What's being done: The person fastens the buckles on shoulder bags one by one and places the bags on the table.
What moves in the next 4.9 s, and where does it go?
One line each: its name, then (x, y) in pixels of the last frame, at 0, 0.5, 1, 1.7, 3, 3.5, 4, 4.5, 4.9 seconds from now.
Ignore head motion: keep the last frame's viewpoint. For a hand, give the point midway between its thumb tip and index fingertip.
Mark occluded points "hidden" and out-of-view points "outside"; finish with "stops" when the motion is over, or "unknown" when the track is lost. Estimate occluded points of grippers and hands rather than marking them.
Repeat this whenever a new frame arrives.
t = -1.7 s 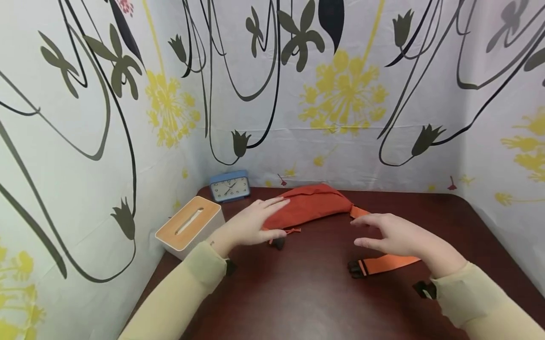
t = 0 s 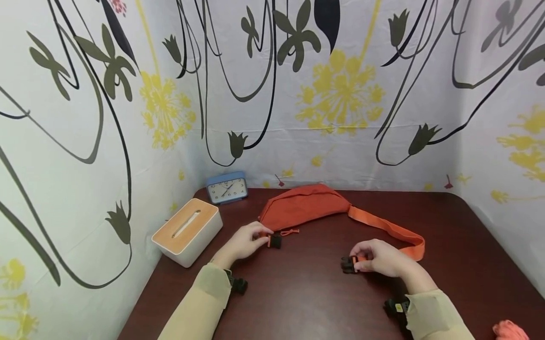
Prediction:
right hand: (357, 264) (351, 256) (343, 253) (320, 248) (295, 240) (292, 240) (290, 238) stops

